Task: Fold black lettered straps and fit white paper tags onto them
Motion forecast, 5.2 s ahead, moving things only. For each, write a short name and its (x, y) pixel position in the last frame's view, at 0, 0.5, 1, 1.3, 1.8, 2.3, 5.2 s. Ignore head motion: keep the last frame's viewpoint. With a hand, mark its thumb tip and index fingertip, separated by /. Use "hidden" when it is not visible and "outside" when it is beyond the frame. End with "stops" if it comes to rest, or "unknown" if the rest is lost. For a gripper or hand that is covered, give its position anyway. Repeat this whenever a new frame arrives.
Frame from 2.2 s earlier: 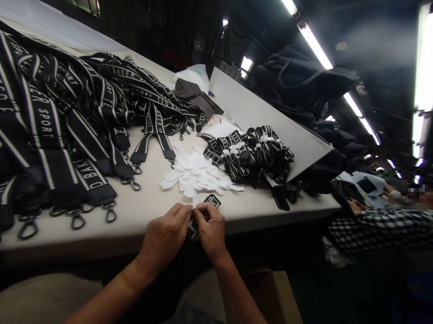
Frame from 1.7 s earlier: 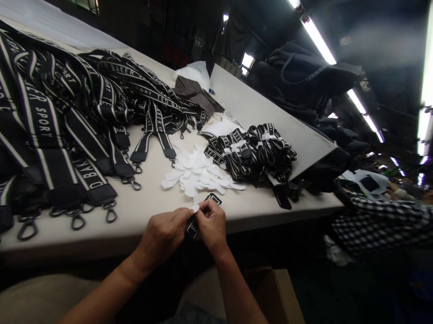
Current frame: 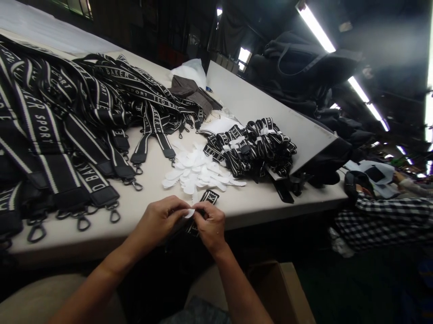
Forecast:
black lettered strap: (201, 210) (204, 209) (202, 207) (201, 209) (200, 205) (212, 197) hidden
white paper tag: (189, 213) (199, 213) (198, 212) (193, 217) (195, 215) (207, 193) hidden
left hand: (189, 210)/(190, 213) (196, 212)/(196, 216) (196, 214)/(195, 215) (191, 209)/(187, 213) (194, 209)/(189, 216) (188, 194)/(185, 196) unknown
right hand: (194, 210)/(190, 211) (202, 211)/(199, 218) (199, 210)/(199, 218) (201, 216)/(202, 225) (201, 214)/(202, 220) (217, 194)/(208, 197) (328, 255)/(328, 262)

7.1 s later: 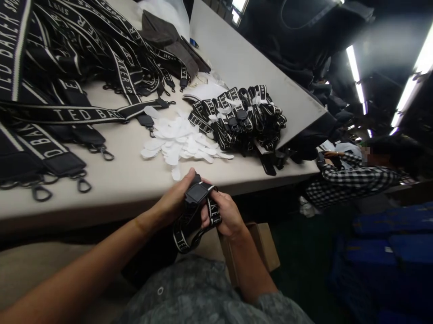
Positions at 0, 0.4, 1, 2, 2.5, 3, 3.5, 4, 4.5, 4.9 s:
black lettered strap: (196, 214) (192, 225) (201, 217) (193, 183) (186, 188) (179, 193) (189, 199) (190, 200) (230, 197) (228, 204)
left hand: (197, 171)/(211, 198) (195, 165)/(213, 179) (223, 200)/(220, 178) unknown
right hand: (209, 188)/(200, 202) (212, 189)/(208, 214) (206, 193)/(193, 205) (193, 198)/(188, 213) unknown

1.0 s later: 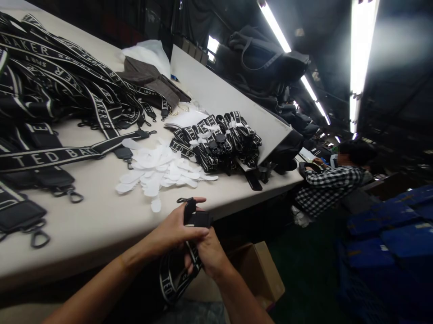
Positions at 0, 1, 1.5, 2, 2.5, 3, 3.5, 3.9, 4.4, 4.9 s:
black lettered strap: (184, 252) (173, 213) (166, 220) (160, 226) (169, 234) (169, 235) (213, 223) (212, 231) (218, 222) (208, 227)
right hand: (187, 223)/(176, 237) (172, 231)/(170, 248) unknown

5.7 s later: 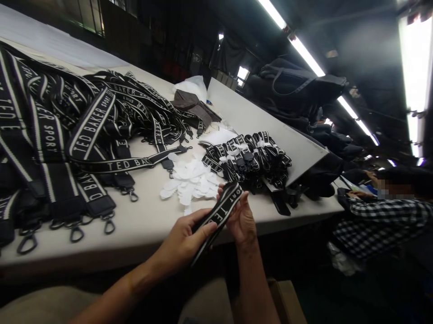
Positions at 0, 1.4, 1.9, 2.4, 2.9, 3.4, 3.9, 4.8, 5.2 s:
black lettered strap: (216, 218) (149, 169) (153, 166) (186, 188) (197, 202) (202, 222) (199, 225) (194, 228) (194, 228)
white paper tag: hidden (197, 182) (197, 177) (207, 182) (219, 203) (216, 216) (205, 219) (194, 210) (194, 212)
left hand: (219, 222)/(219, 214) (154, 174)/(152, 169) (158, 174)/(154, 169) (185, 191)/(186, 188) (200, 202)/(199, 204) (210, 219)/(209, 220) (202, 228)/(204, 229) (193, 207)/(191, 212) (191, 211)/(194, 214)
right hand: (244, 191)/(230, 188) (196, 184)/(198, 184) (191, 181)/(194, 180) (204, 178)/(209, 180) (210, 197)/(213, 202) (211, 227)/(214, 216) (205, 225)/(201, 225) (197, 211)/(197, 215) (193, 209)/(197, 216)

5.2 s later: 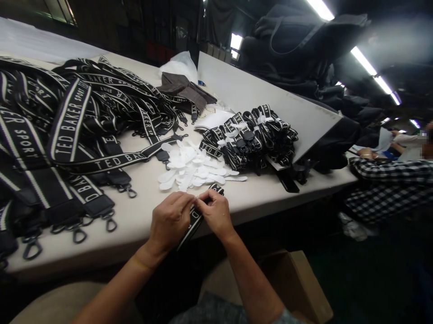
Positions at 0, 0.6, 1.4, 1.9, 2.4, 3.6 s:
white paper tag: (194, 201) (196, 201) (197, 205) (197, 209) (197, 207) (204, 209)
left hand: (190, 200)/(195, 203) (193, 199)/(193, 205) (197, 200)/(195, 206) (196, 204)/(196, 208) (195, 198)/(193, 203) (206, 206)/(201, 216)
right hand: (194, 198)/(199, 204) (197, 199)/(198, 201) (204, 205)/(202, 205) (199, 200)/(199, 212) (201, 202)/(204, 214) (209, 202)/(210, 212)

